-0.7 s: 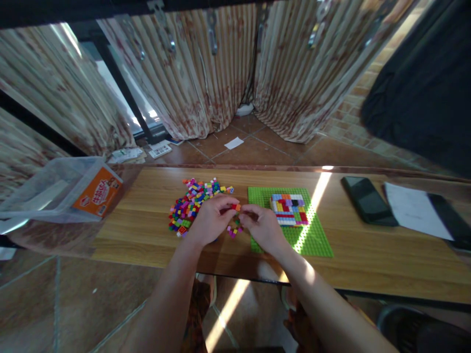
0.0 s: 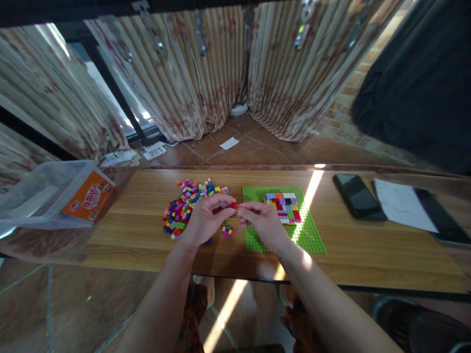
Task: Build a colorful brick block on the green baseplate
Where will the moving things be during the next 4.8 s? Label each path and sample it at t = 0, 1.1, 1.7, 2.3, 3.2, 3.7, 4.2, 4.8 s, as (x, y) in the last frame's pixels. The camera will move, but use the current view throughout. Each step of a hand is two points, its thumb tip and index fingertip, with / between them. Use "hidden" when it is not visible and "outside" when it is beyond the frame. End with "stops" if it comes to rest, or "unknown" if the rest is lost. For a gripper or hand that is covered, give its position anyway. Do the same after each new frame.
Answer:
red brick: (234, 205) (273, 200) hidden hidden hidden hidden hidden hidden
left hand: (236, 211)/(236, 205) (271, 202)/(273, 199) (269, 206)/(275, 203) (271, 208)/(275, 207) (223, 193)/(225, 191) (205, 207)/(206, 209) (239, 213)/(238, 215) (213, 208)/(214, 212)
right hand: (238, 210)/(237, 212) (280, 202)/(273, 201) (280, 201)/(276, 201) (277, 198)/(281, 196) (280, 199)/(283, 197) unknown

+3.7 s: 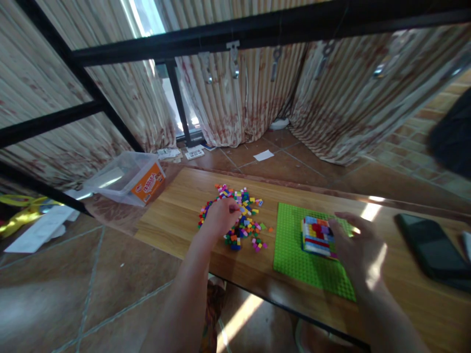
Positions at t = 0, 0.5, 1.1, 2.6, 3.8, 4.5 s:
light blue brick: hidden hidden hidden (273, 223) (260, 229) (260, 229)
left hand: (240, 213)/(240, 215) (277, 228)/(274, 229) (249, 216)/(250, 221) (274, 220)/(274, 225) (213, 211)/(215, 212) (292, 223)/(297, 224)

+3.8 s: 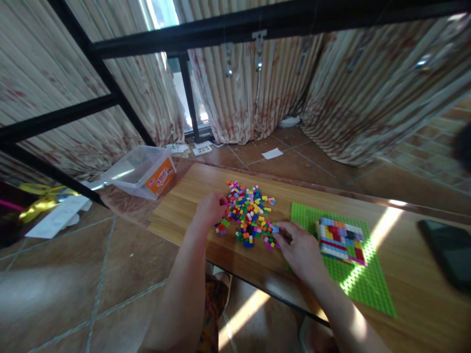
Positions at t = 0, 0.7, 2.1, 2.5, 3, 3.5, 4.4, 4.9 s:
magenta brick: hidden (312, 221) (331, 228) hidden hidden hidden hidden hidden
left hand: (225, 207)/(227, 208) (308, 223)/(314, 224) (330, 233)/(334, 233) (315, 226)/(318, 225) (253, 196)/(257, 198) (220, 193)/(224, 193) (217, 213)/(221, 212) (224, 217)/(228, 216)
right hand: (277, 232)/(274, 228) (357, 222)/(351, 220) (338, 221)/(354, 214) (334, 221)/(348, 215) (344, 221)/(354, 215) (276, 229)/(273, 223) (253, 245)/(248, 236) (272, 228)/(268, 223)

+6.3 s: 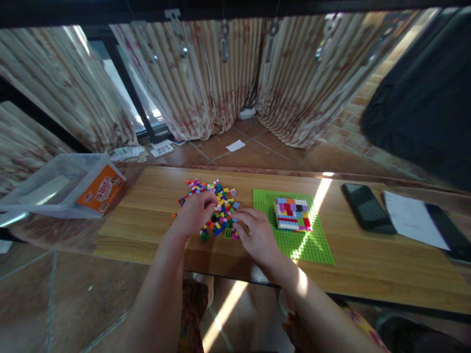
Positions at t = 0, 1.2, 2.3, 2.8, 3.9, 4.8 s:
lime green brick: (228, 233) hidden hidden hidden hidden (295, 204)
left hand: (215, 205)/(217, 209) (234, 205)/(238, 207) (239, 230)/(243, 235) (273, 206)/(276, 207) (281, 202)/(281, 200) (285, 200)/(284, 199)
right hand: (234, 225)/(229, 219) (300, 202)/(298, 203) (298, 202)/(297, 200) (308, 200)/(308, 196) (301, 212)/(293, 209) (298, 215)/(292, 209)

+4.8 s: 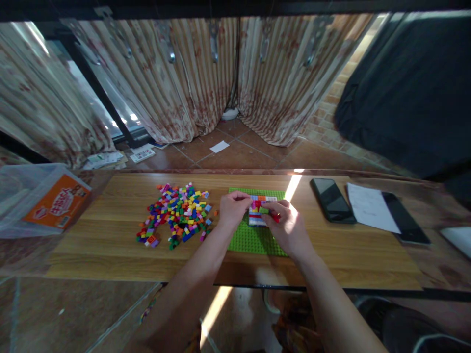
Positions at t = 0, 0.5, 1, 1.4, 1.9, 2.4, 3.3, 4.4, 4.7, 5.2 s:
lime green brick: (263, 204) (265, 208) (263, 210) (260, 208) (252, 209) (256, 208) (270, 202) (266, 207) stops
small pink brick: hidden hidden hidden hidden (216, 209) (219, 210) (249, 204) hidden hidden hidden
left hand: (253, 201)/(253, 199) (219, 216)/(221, 215) (205, 242)/(212, 247) (210, 234)/(215, 239) (215, 214)/(220, 217) (218, 213)/(223, 216) (249, 205)/(253, 204) (252, 200)/(252, 201) (248, 197)/(250, 199) (204, 233)/(209, 234)
right hand: (265, 214)/(261, 208) (265, 213)/(261, 208) (264, 213)/(261, 209) (260, 213)/(259, 209) (253, 212)/(253, 209) (257, 212)/(257, 209) (270, 206)/(271, 203) (269, 211)/(267, 209) stops

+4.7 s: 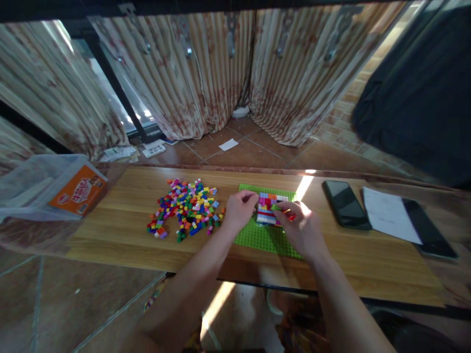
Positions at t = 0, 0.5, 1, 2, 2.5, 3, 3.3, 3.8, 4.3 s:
left hand: (256, 195)/(258, 198) (212, 228)/(217, 230) (205, 232)/(210, 237) (256, 204)/(262, 195) (257, 203)/(261, 191) (257, 204)/(261, 191) (259, 200)/(260, 193) (261, 198)/(260, 195) (256, 192)/(259, 196)

